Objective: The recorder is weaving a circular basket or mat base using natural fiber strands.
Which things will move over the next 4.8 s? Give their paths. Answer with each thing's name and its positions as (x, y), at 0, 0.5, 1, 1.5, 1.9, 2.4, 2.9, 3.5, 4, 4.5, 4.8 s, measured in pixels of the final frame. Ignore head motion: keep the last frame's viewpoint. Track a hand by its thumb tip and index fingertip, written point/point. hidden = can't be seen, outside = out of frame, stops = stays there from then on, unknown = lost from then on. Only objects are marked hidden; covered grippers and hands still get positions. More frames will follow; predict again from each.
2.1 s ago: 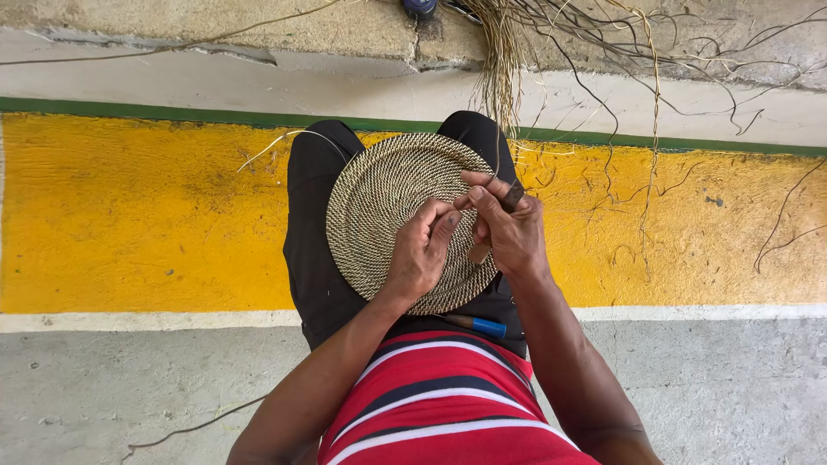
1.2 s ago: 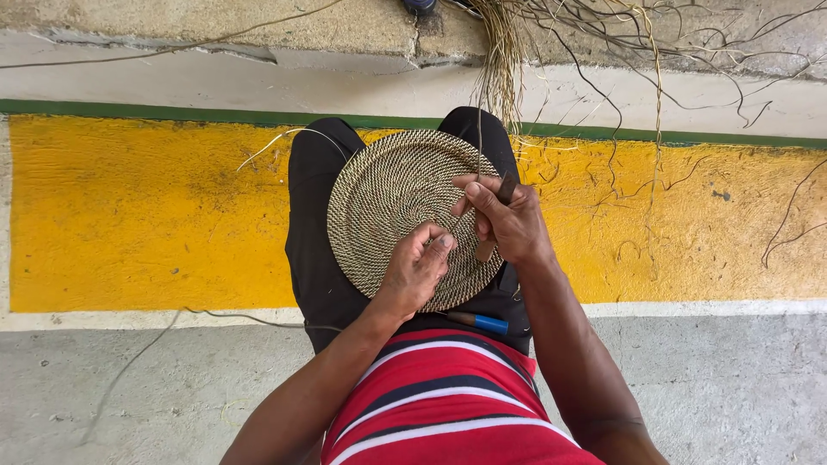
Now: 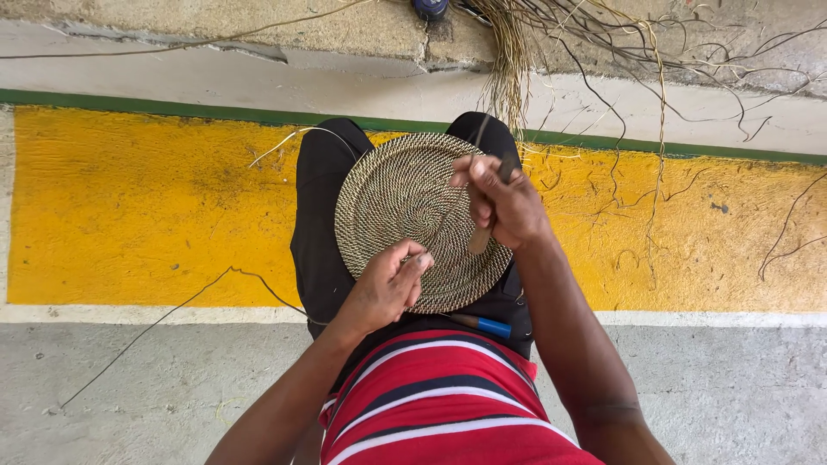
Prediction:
small wooden-handled knife: (492, 207) (650, 143) (502, 195) (507, 195) (472, 244) (474, 236) (467, 249) (457, 266) (455, 285) (463, 205) (458, 218)
long dark fiber strand: (310, 319) (266, 230) (308, 320) (399, 255) (248, 359) (221, 353) (226, 344) (208, 321) (159, 380) (330, 382) (343, 385)
left hand: (426, 256)/(430, 268) (194, 288)/(205, 287) unknown
right hand: (477, 166)/(461, 165) (669, 92)/(657, 92) (482, 155)/(466, 165) (486, 162)/(470, 169) (450, 212)/(435, 229) (447, 207)/(433, 225) (447, 211)/(432, 234) (452, 215)/(433, 243) (471, 250)/(426, 268) (445, 203)/(447, 181) (441, 217)/(445, 197)

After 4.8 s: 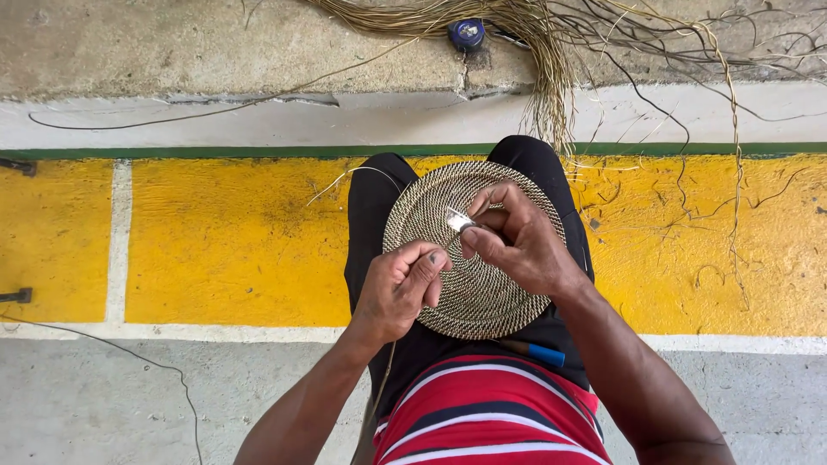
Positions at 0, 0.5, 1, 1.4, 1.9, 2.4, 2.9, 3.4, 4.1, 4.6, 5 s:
small wooden-handled knife: (488, 230) (500, 219) (482, 238) (489, 237) (481, 248) (491, 231) (491, 238) (491, 254) (494, 260) (495, 262) (499, 256)
long dark fiber strand: (380, 391) (380, 392) (382, 386) (385, 394) (389, 391) (390, 396) (391, 398) (395, 401) (396, 401) (399, 401) (403, 400)
left hand: (440, 253)/(450, 269) (426, 267)/(439, 283) (429, 264)/(440, 280) (431, 274)/(443, 291) (431, 272)/(444, 287) (429, 281)/(442, 296) (430, 283)/(443, 299) (432, 288)/(446, 303) (431, 289)/(445, 307) stops
right hand: (471, 231)/(475, 210) (505, 214)/(508, 194) (464, 246)/(461, 221) (474, 241)/(474, 227) (463, 252)/(466, 237) (480, 236)/(480, 223) (473, 250)/(474, 236) (471, 260)/(468, 243) (471, 269)/(464, 249) (471, 273)/(466, 245) (477, 267)/(472, 241)

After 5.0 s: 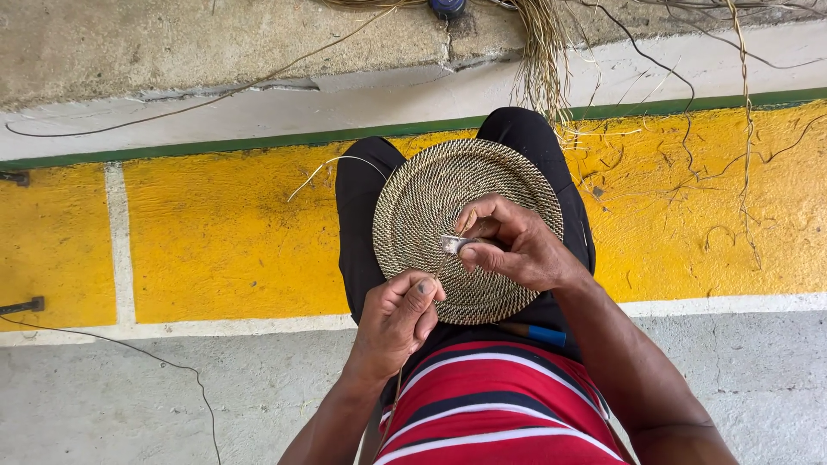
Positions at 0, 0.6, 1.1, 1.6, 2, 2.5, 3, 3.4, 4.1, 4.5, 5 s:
round woven fiber tray: (467, 231) (467, 231) (467, 231) (467, 231) (467, 231) (467, 231) (460, 220) (487, 159) (469, 227) (467, 235) (458, 224)
small wooden-handled knife: (483, 247) (487, 241) (536, 203) (488, 123) (451, 37) (438, 9) stops
long dark fiber strand: (398, 394) (399, 390) (394, 391) (179, 356) (219, 385) (216, 338) (195, 357) (147, 413) (194, 351) (204, 382) (201, 344)
pale binding fiber strip: (331, 159) (331, 159) (331, 159) (331, 159) (331, 159) (331, 159) (457, 212) outside (520, 31) (519, 44) (551, 209)
left hand: (426, 281)/(442, 298) (427, 282)/(444, 299) (423, 281)/(438, 298) (409, 279)/(424, 272) (381, 257)/(385, 252) (363, 207)/(367, 203) (382, 217)/(388, 200) (336, 213)/(325, 172) (456, 212)/(459, 193) (461, 213)/(460, 193) (459, 170)/(448, 170)
right hand: (468, 254)/(461, 227) (475, 246)/(472, 217) (529, 192)/(527, 158) (469, 131)/(471, 124) (438, 52)/(431, 32) (421, 163)/(422, 151) (405, 278)/(422, 217) (579, 151)/(570, 127) (554, 192)/(540, 177) (494, 167)/(475, 166) (639, 273)/(619, 252)

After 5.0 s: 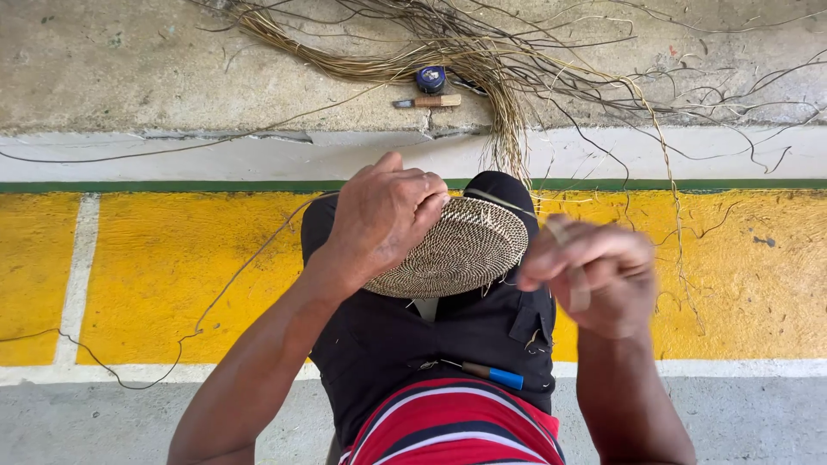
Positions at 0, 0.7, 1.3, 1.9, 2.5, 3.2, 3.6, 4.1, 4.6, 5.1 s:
round woven fiber tray: (442, 247) (443, 258) (446, 268) (446, 250) (446, 251) (444, 247) (444, 249) (431, 279) (427, 266) (429, 258)
long dark fiber strand: (198, 329) (204, 338) (202, 337) (211, 339) (224, 338) (225, 336) (204, 339) (209, 325) (196, 328) (204, 323)
pale binding fiber strip: (517, 209) (485, 170) (486, 217) (466, 181) (443, 177) (446, 153) (462, 162) (485, 217) (416, 184) (459, 167)
left hand: (445, 199)/(436, 200) (443, 221)/(440, 208) (445, 254)/(440, 238) (440, 213)/(436, 205) (441, 210)/(436, 203) (445, 202)/(437, 197) (443, 208)/(443, 199) (423, 276)/(428, 263) (435, 251)/(437, 235) (445, 225)/(438, 216)
right hand: (582, 255)/(567, 237) (471, 226)/(479, 219) (475, 258)/(475, 244) (453, 177)/(444, 180) (448, 117)/(462, 147) (482, 206)/(484, 194) (479, 218)/(475, 205) (458, 283)/(454, 261) (467, 256)/(456, 244) (451, 182)/(462, 207)

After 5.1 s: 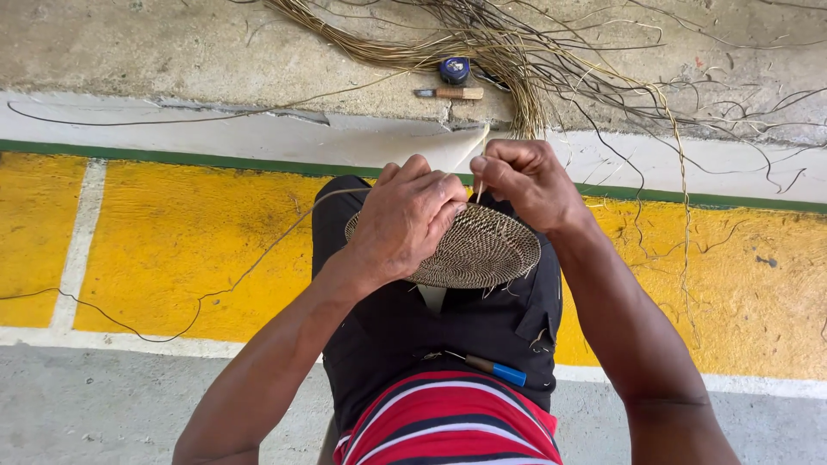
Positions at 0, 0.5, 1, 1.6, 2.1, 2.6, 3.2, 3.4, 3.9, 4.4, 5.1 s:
long dark fiber strand: (213, 293) (215, 294) (214, 280) (214, 273) (215, 275) (229, 266) (243, 288) (242, 282) (224, 286) (211, 301) (213, 289)
pale binding fiber strip: (481, 155) (524, 186) (513, 157) (520, 179) (493, 229) (472, 159) (463, 162) (459, 158) (480, 162) (510, 139) (504, 151)
left hand: (465, 212)/(459, 202) (465, 193)/(480, 178) (467, 197)/(482, 180) (468, 200)/(487, 181) (466, 210)/(486, 189) (465, 211)/(483, 195) (463, 207)/(468, 199) (458, 202)/(463, 194) (453, 204)/(470, 186) (456, 197)/(476, 181) (455, 198)/(473, 175)
right hand: (473, 169)/(481, 196) (527, 225)/(523, 212) (505, 204)/(515, 195) (488, 204)/(491, 195) (493, 193)/(484, 180) (489, 125)/(480, 126) (478, 92)/(489, 118) (475, 75)/(486, 101) (495, 209)/(504, 187) (484, 181)/(481, 167) (495, 198)/(500, 185)

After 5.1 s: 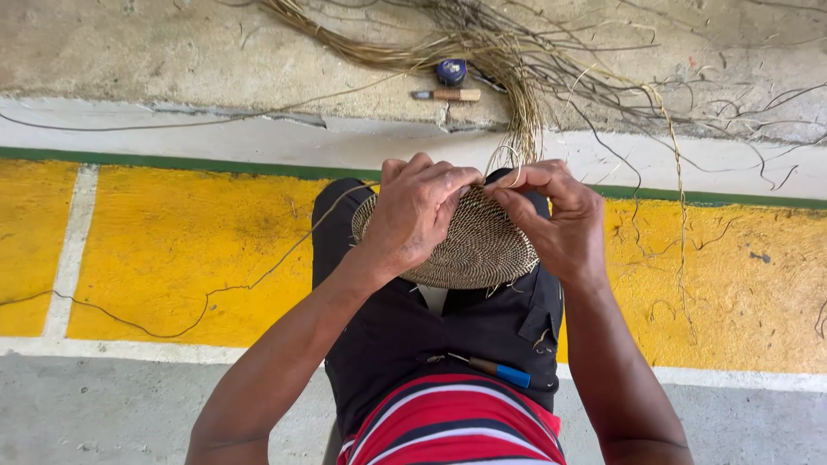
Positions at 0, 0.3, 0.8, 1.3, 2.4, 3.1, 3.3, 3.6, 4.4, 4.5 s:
round woven fiber tray: (447, 236) (442, 234) (452, 241) (455, 242) (447, 244) (445, 245) (445, 244) (445, 243) (460, 250) (460, 251)
long dark fiber strand: (222, 289) (218, 285) (227, 282) (243, 280) (227, 290) (224, 294) (223, 297) (226, 290) (255, 276) (257, 274)
pale binding fiber strip: (508, 149) (509, 145) (482, 227) (464, 175) (496, 174) (497, 186) (498, 198) (494, 201) (475, 252) (472, 253)
left hand: (460, 196)/(477, 173) (458, 198)/(476, 174) (458, 212)/(479, 197) (459, 207)/(466, 193) (454, 207)/(468, 192) (452, 208)/(473, 191) (456, 207)/(474, 190) (456, 209)/(474, 192) (453, 229)/(475, 218) (455, 229)/(474, 218)
right hand: (499, 195)/(505, 182) (497, 186)/(503, 175) (493, 191)/(484, 185) (486, 148)/(471, 144) (483, 211)/(494, 186) (477, 209)/(485, 200) (470, 214)/(480, 206) (473, 213)/(480, 202) (470, 217)/(457, 212) (466, 215)/(458, 211)

